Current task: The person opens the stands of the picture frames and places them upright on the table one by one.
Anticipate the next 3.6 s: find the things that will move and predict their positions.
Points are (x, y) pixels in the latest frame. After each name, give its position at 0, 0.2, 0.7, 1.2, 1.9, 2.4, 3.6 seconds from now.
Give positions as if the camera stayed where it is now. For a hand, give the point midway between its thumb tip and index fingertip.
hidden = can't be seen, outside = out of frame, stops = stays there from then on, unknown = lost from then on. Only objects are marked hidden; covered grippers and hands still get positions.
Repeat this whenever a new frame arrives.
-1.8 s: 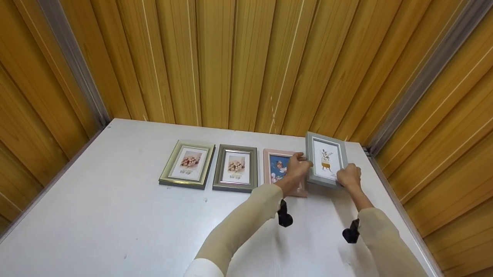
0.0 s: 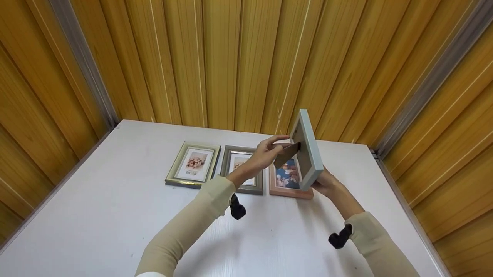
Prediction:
gray-blue picture frame with plant print: (307, 149) (307, 150) (307, 146) (322, 146) (344, 148) (352, 156) (352, 162)
left hand: (291, 145) (294, 148) (299, 147) (302, 149) (327, 155) (337, 165) (319, 166)
right hand: (306, 160) (305, 162) (325, 158) (344, 156) (367, 159) (375, 167) unknown

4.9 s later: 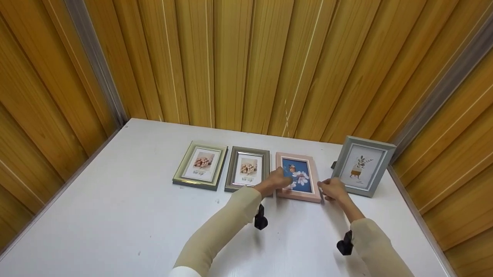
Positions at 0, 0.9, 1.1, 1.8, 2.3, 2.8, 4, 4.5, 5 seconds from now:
pink picture frame with blue floral print: hidden (300, 175) (300, 171) (295, 163) (290, 163) (292, 166) (297, 168) (299, 166) (298, 160)

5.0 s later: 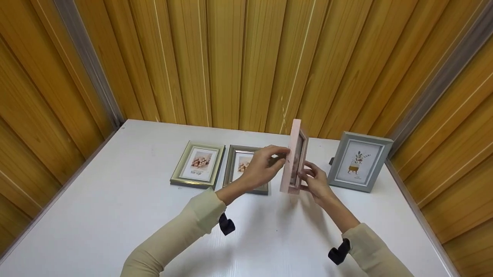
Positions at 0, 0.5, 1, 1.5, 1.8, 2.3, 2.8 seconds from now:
pink picture frame with blue floral print: (295, 158) (298, 153) (300, 145) (302, 148) (303, 150) stops
left hand: (291, 157) (282, 150) (283, 145) (286, 149) (289, 152) stops
right hand: (305, 169) (318, 162) (323, 157) (323, 160) (325, 162) (327, 164) (328, 168)

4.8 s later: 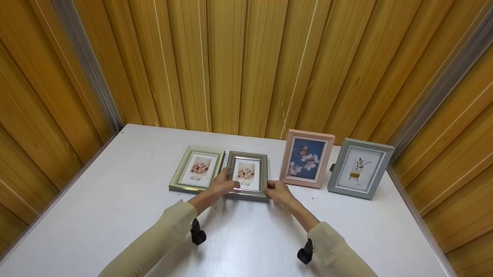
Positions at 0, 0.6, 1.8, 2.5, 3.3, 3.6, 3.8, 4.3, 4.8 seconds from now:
dark silver picture frame: (246, 175) (248, 166) (261, 163) (271, 163) (275, 167) (274, 167) (274, 166) (263, 164) (255, 163)
left hand: (240, 179) (228, 170) (262, 168) (267, 180) (252, 174) (250, 173) (249, 169) (254, 167) (236, 165)
right hand: (268, 192) (272, 185) (266, 184) (267, 183) (271, 182) (269, 184) (271, 184) (279, 177) (280, 178)

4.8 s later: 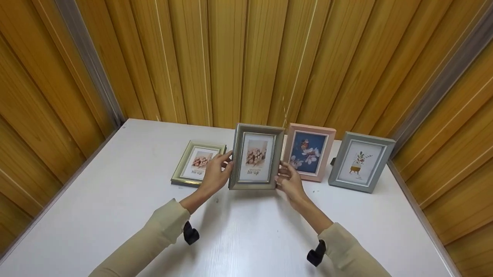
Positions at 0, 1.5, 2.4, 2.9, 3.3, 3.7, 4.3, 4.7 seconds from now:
dark silver picture frame: (257, 157) (257, 144) stops
pale gold picture frame: (200, 163) (200, 163) (200, 163) (200, 163) (200, 162) (201, 167) (208, 170) (210, 172)
left hand: (237, 159) (240, 149) (230, 158) (190, 165) (185, 166) (181, 171) (190, 181) (196, 187)
right hand: (281, 172) (277, 163) (264, 180) (231, 185) (218, 186) (224, 186) (237, 185) (243, 184)

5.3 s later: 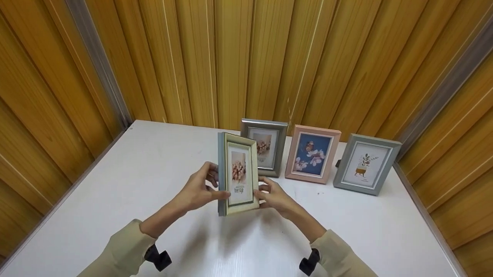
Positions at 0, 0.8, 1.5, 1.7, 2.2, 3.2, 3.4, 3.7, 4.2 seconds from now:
pale gold picture frame: (238, 174) (260, 173) (267, 177) (264, 174) (252, 174) (227, 168) (222, 167) (210, 161) (208, 150)
left hand: (229, 186) (261, 190) (252, 192) (248, 188) (237, 167) (207, 172) (201, 170) (191, 163) (190, 153)
right hand: (256, 189) (261, 198) (266, 200) (269, 195) (272, 187) (254, 181) (249, 180) (239, 175) (232, 169)

